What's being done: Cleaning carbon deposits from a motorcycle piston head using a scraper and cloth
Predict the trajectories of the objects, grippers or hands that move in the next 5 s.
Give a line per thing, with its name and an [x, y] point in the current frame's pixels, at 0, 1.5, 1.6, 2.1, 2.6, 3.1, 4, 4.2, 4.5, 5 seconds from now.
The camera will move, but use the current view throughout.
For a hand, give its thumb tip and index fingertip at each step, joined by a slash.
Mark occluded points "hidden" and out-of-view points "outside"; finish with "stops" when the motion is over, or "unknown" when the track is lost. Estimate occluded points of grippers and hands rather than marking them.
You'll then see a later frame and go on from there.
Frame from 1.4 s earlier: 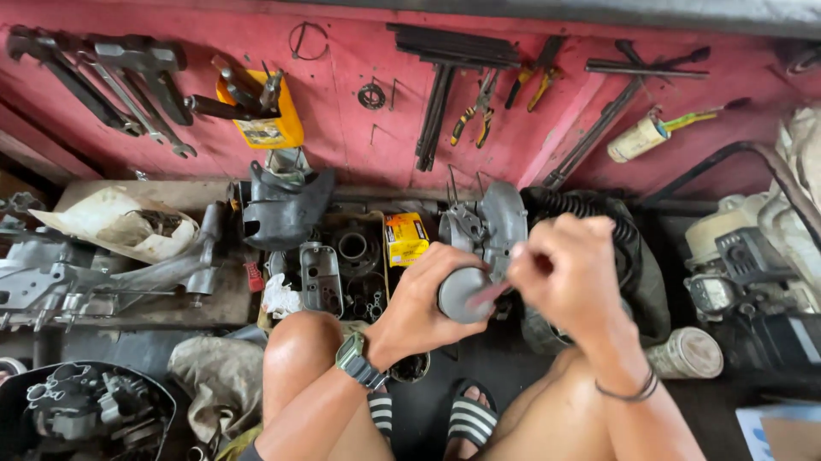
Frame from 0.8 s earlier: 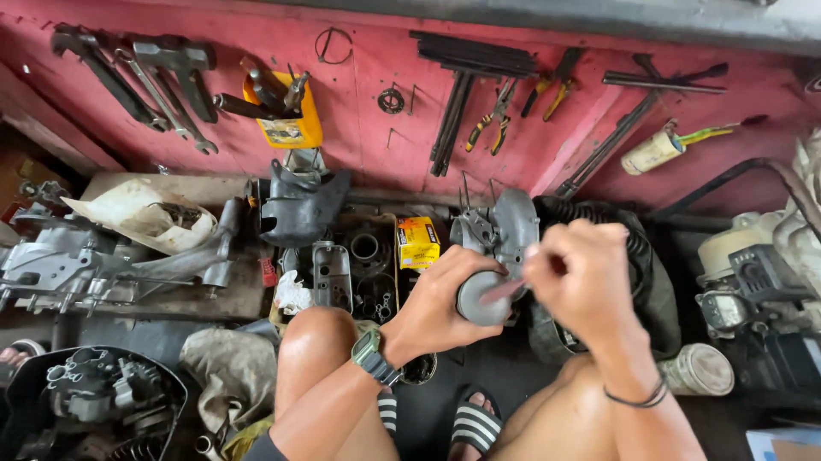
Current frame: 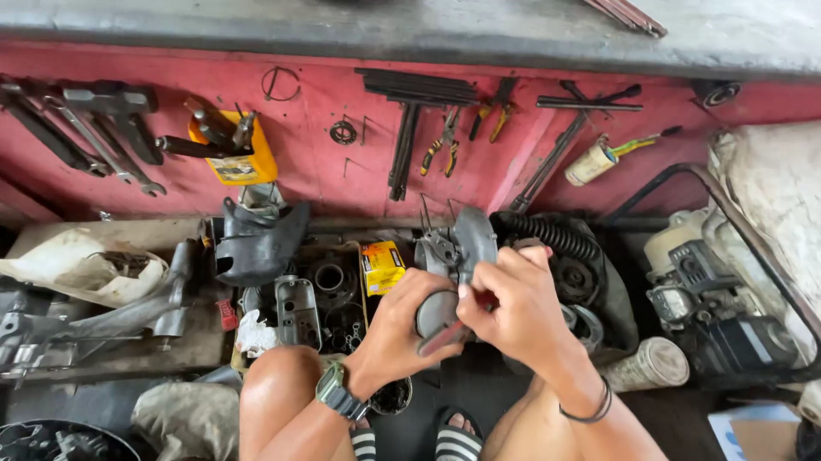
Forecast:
thin red scraper blade: [459, 327] [465, 309] [490, 281] [467, 295] [468, 309] [473, 292] [475, 292] [493, 280] [485, 280] [474, 297]
left hand: [457, 339]/[456, 289] [459, 322]/[454, 282] [460, 324]/[455, 282] [447, 331]/[444, 283] stops
right hand: [470, 283]/[484, 291] [472, 267]/[497, 285] [492, 252]/[516, 276] [475, 263]/[488, 274] [476, 272]/[492, 283] [479, 269]/[493, 280] [481, 265]/[497, 278] [497, 254]/[511, 265] [488, 256]/[500, 265] [482, 263]/[497, 273]

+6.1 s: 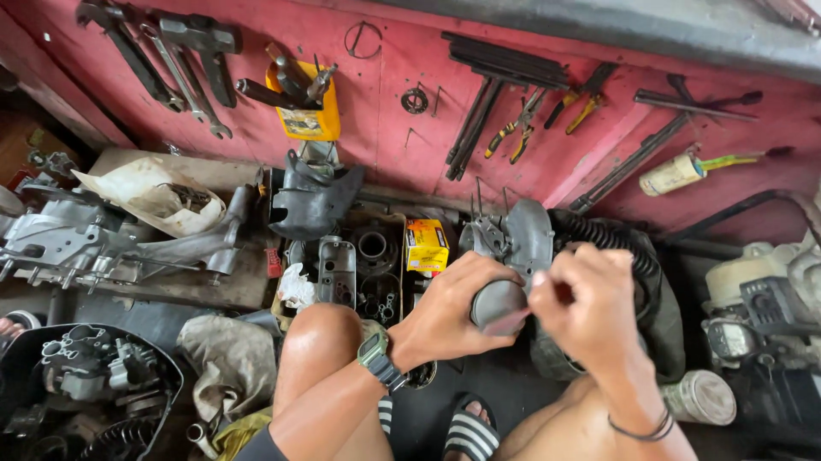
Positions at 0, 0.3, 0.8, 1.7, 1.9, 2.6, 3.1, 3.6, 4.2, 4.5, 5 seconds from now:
thin red scraper blade: [525, 312] [527, 309] [534, 302] [515, 319] [556, 285] [535, 303] [537, 295] [555, 286] [544, 290] stops
right hand: [540, 267]/[563, 293] [539, 266]/[562, 290] [544, 270]/[563, 289] [528, 285]/[546, 301] [559, 262]/[576, 280] [555, 267]/[570, 283] [549, 266]/[566, 283] [563, 262]/[576, 277] [551, 258]/[570, 285] [552, 261]/[571, 288] [557, 259]/[578, 290]

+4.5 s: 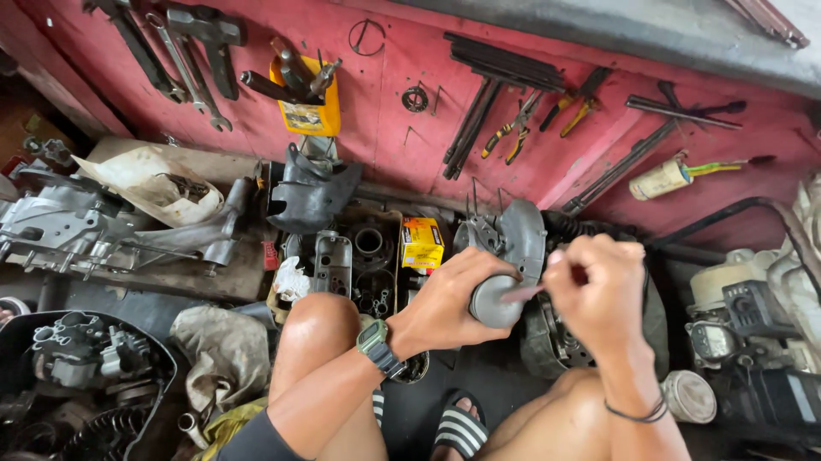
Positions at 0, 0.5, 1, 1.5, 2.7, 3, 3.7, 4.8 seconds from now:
grey metal piston: [495, 301] [495, 302] [495, 300] [493, 307] [530, 326] [549, 325] [518, 298] [448, 278]
thin red scraper blade: [539, 288] [544, 286] [523, 297] [516, 312] [559, 308] [579, 322] [568, 296] [474, 278]
left hand: [511, 320]/[516, 276] [511, 320]/[516, 278] [510, 322]/[515, 277] [504, 325]/[513, 278] [540, 354]/[546, 295] [557, 356]/[567, 298] [530, 325]/[538, 275] [470, 295]/[459, 249]
right hand: [547, 258]/[565, 284] [552, 256]/[571, 286] [542, 259]/[562, 285] [535, 274]/[552, 287] [574, 268]/[586, 280] [600, 285]/[615, 302] [587, 266]/[600, 284] [475, 238]/[499, 247]

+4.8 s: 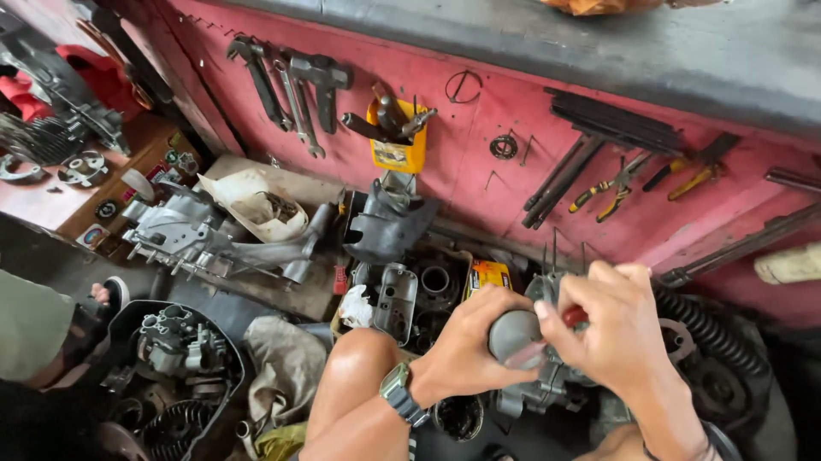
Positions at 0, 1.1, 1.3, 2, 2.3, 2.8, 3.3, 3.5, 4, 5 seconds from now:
grey metal piston: [516, 339] [549, 339] [539, 328] [523, 326] [523, 333] [526, 333] [542, 348] stops
thin red scraper blade: [543, 343] [717, 272] [574, 272] [615, 305] [567, 324] [571, 315] [584, 326] [557, 349] [553, 345] [565, 330]
left hand: [537, 362]/[532, 312] [569, 366]/[572, 317] [562, 357]/[560, 306] [550, 353]/[542, 304] [543, 361]/[546, 313] [546, 365]/[548, 314] [558, 374]/[561, 322] [555, 382]/[563, 327] [550, 379]/[552, 325] [561, 376]/[561, 325]
right hand: [549, 302]/[575, 316] [748, 249]/[734, 275] [608, 271]/[619, 270] [638, 296]/[656, 315] [575, 289]/[599, 315] [571, 286]/[599, 304] [590, 292]/[621, 316] [577, 308]/[591, 316] [570, 304]/[588, 313] [576, 293]/[605, 314]

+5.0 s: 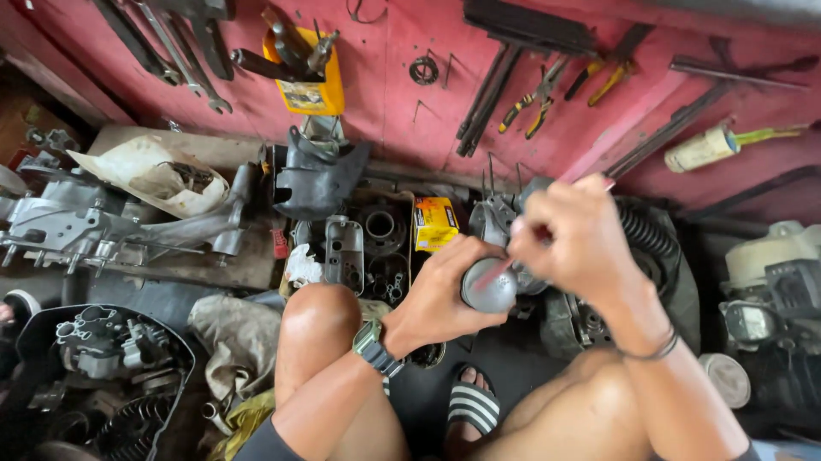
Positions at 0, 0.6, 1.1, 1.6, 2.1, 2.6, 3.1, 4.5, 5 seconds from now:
grey metal piston: [488, 286] [488, 285] [488, 287] [498, 268] [469, 269] [453, 263] [481, 278] [490, 294] [484, 286]
thin red scraper blade: [508, 262] [510, 262] [500, 284] [468, 198] [530, 281] [525, 326] [525, 264] [543, 269] [543, 260]
left hand: [509, 308]/[504, 259] [509, 307]/[502, 256] [506, 310]/[504, 260] [511, 296]/[512, 246] [484, 291]/[479, 239] [470, 290]/[463, 239] [491, 306]/[490, 256] [499, 315]/[504, 267] [491, 316]/[501, 262]
right hand: [515, 223]/[545, 240] [515, 223]/[546, 239] [507, 235]/[535, 250] [505, 153]/[498, 123] [519, 242]/[545, 253] [524, 273]/[541, 281] [536, 222]/[552, 233] [548, 237]/[571, 254] [545, 236]/[563, 251]

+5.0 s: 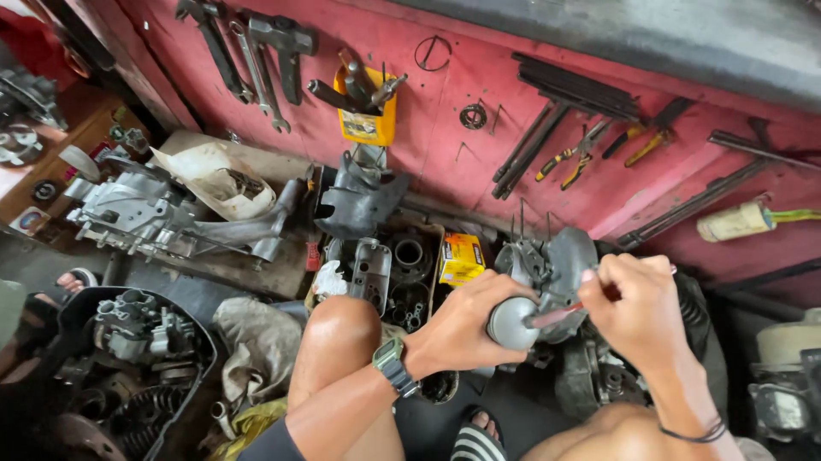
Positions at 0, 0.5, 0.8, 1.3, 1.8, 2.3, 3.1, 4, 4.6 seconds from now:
thin red scraper blade: [573, 307] [570, 305] [578, 304] [559, 318] [545, 326] [553, 331] [537, 335] [564, 314] [549, 291]
right hand: [577, 285]/[594, 301] [577, 282]/[593, 300] [583, 285]/[588, 291] [563, 288]/[588, 313] [562, 291]/[584, 309] [572, 290]/[592, 311] [555, 298]/[576, 318] [585, 276]/[606, 297] [549, 269]/[562, 276]

